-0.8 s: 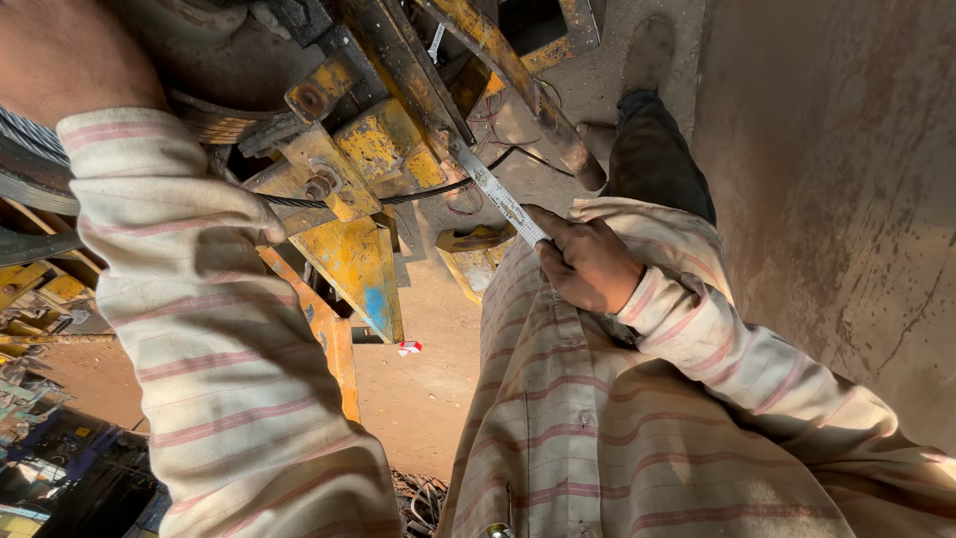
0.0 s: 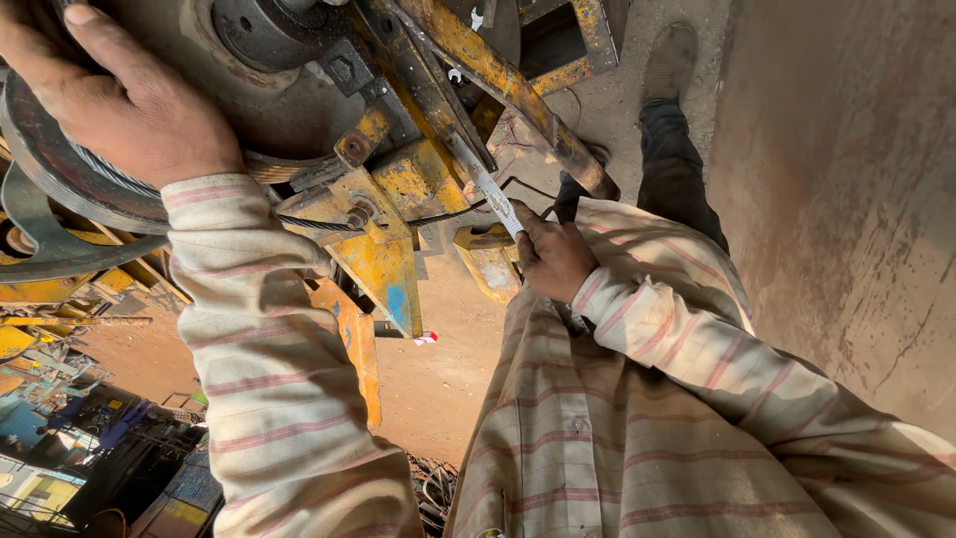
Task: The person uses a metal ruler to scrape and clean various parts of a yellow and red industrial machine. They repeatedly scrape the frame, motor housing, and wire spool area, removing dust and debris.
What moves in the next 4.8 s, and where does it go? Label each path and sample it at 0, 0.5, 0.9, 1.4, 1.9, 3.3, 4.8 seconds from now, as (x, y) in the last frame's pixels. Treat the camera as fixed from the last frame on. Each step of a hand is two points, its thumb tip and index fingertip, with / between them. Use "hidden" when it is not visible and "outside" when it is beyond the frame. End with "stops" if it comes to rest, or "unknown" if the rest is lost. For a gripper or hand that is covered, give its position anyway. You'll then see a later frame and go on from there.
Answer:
flat metal ruler: (493, 193) (487, 185) (463, 180) (528, 152) (471, 153) (487, 187) (501, 177)
left hand: (74, 15)/outside (72, 20)/outside (49, 21)/outside (50, 21)/outside (48, 24)/outside (100, 36)/(15, 3) (123, 11)/outside
right hand: (513, 231)/(505, 189) (510, 231)/(499, 202) (461, 174)/(482, 221) (529, 134)/(532, 183) (477, 128)/(490, 176) (485, 199)/(477, 167) (483, 185)/(468, 151)

